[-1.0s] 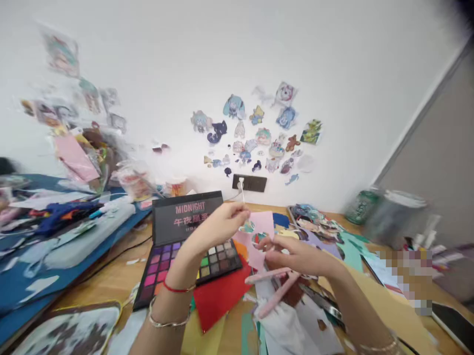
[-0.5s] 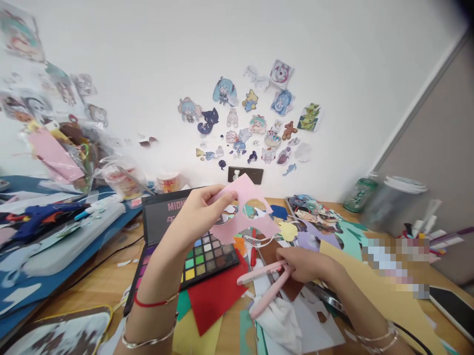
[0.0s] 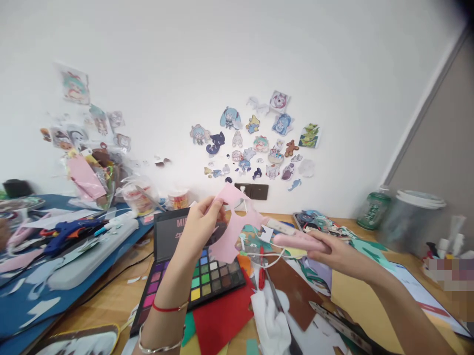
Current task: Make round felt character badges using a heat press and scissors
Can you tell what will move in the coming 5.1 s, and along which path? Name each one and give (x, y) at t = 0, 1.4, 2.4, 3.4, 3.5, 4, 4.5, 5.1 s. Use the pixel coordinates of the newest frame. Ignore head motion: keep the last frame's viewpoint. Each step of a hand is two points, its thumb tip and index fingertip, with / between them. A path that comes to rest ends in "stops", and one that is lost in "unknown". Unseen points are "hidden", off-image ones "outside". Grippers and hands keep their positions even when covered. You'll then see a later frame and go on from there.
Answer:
pink mini hair straightener: (300, 242) (302, 232) (350, 213) (302, 209) (291, 212) (279, 222) (278, 225) (274, 232)
pink felt sheet with round holes: (236, 219) (275, 250) (297, 208) (261, 189) (262, 197) (279, 203) (275, 206) (264, 255)
left hand: (225, 197)/(226, 212) (265, 233)/(270, 214) (278, 222)/(247, 182) (237, 198)/(235, 201) (241, 200)/(239, 203) (249, 201)/(245, 190) (252, 204)/(250, 200) (253, 210)/(247, 202)
right hand: (307, 250)/(305, 247) (310, 243)/(314, 237) (350, 226)/(348, 226) (306, 217)/(294, 235) (298, 226)/(289, 242) (287, 237)/(295, 252) (283, 238)/(291, 247) (280, 243)/(285, 249)

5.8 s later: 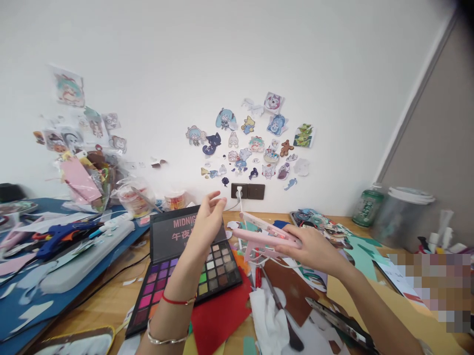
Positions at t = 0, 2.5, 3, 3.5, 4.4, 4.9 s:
pink mini hair straightener: (267, 235) (301, 255) (284, 250) (274, 237) (180, 181) (174, 178)
left hand: (225, 197)/(221, 193) (387, 333)/(325, 290) (318, 300)/(302, 274) (268, 252)/(287, 248) (179, 192)/(198, 182) (172, 189)/(196, 178)

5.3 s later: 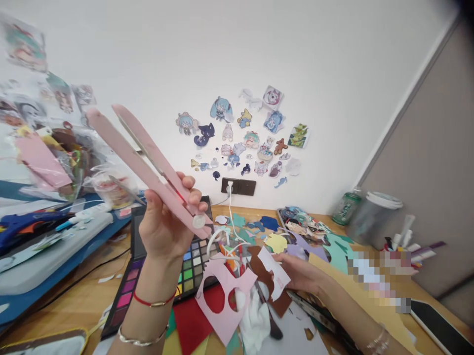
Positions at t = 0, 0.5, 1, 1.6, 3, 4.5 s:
pink mini hair straightener: (150, 171) (170, 169) (206, 175) (223, 174) (228, 175) (264, 205)
white felt scrap: (275, 272) (276, 264) (269, 278) (266, 270) (262, 267) (265, 271)
left hand: (152, 192)/(182, 176) (178, 195)/(199, 180) (213, 197)/(226, 188) (232, 198)/(236, 192) (239, 201)/(242, 194) (271, 216)/(269, 210)
right hand: (271, 258)/(266, 266) (280, 268)/(280, 246) (284, 257)/(279, 249) (273, 280)/(268, 268) (271, 279)/(267, 271) (269, 292)/(258, 283)

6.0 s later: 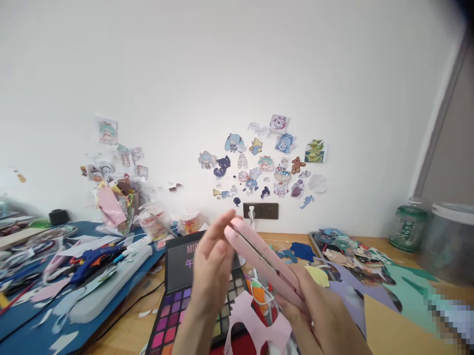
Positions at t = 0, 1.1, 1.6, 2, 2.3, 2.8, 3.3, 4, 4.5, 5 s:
pink mini hair straightener: (267, 263) (239, 303) (244, 305) (242, 304) (242, 305) (244, 305) (250, 313) (292, 277) (299, 286) (302, 292)
left hand: (224, 242)/(232, 216) (143, 268)/(207, 254) (116, 287)/(210, 253) (112, 284)/(205, 276) (116, 284)/(203, 275) (143, 256)/(197, 285) (136, 269)/(195, 301) (240, 261)/(251, 243) (245, 265)/(258, 248) (247, 273)/(259, 257)
right hand: (283, 294)/(279, 275) (276, 330)/(275, 311) (276, 329)/(281, 323) (280, 332)/(283, 332) (282, 324)/(283, 324) (282, 324)/(283, 321) (273, 329)/(289, 321) (312, 291)/(313, 281) (324, 300)/(328, 296) (332, 305)/(330, 297)

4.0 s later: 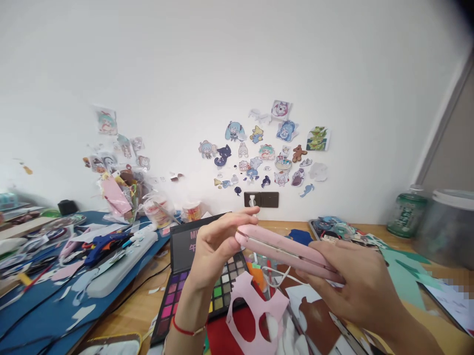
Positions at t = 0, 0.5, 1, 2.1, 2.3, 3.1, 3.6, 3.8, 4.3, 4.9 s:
pink mini hair straightener: (287, 253) (293, 260) (296, 265) (278, 264) (279, 267) (279, 308) (270, 308) (275, 271) (284, 248) (288, 243)
left hand: (239, 238)/(249, 222) (243, 241)/(255, 226) (245, 247)/(256, 233) (225, 298)/(245, 207) (234, 300)/(247, 204) outside/(268, 298) outside/(246, 295) (234, 290)/(239, 258) (245, 237)/(252, 223) (254, 225)/(261, 215)
right hand: (307, 267)/(308, 258) (317, 273)/(322, 271) (324, 278)/(323, 271) (293, 302)/(314, 296) (293, 304)/(312, 299) (303, 279)/(298, 263) (305, 278)/(299, 266) (310, 273)/(306, 266) (304, 271)/(321, 275) (304, 262)/(323, 269)

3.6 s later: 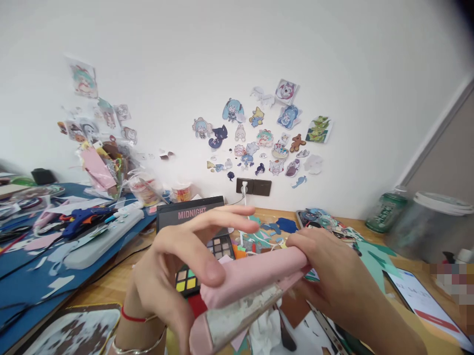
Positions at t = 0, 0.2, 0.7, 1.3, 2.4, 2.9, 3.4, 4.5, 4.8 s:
pink mini hair straightener: (252, 291) (260, 255) (273, 234) (276, 229) (316, 202) (305, 209) (285, 216) (293, 225) (293, 224)
white felt scrap: (281, 278) (281, 278) (281, 278) (281, 278) (291, 272) (250, 193) (257, 198) (269, 223) (269, 220)
left hand: outside/(227, 280) (214, 272)/(223, 240) (233, 220)/(242, 205) (244, 208)/(252, 199) (284, 280)/(288, 277) (237, 197)/(241, 207) (245, 201)/(246, 197) (256, 223)/(258, 203) (253, 217)/(260, 220)
right hand: (289, 263)/(285, 252) (294, 259)/(292, 252) (289, 256)/(305, 261) (289, 248)/(307, 256) (320, 221)/(343, 229) (317, 219)/(313, 229) (293, 227)/(287, 226) (308, 237)/(303, 221) (310, 238)/(306, 219)

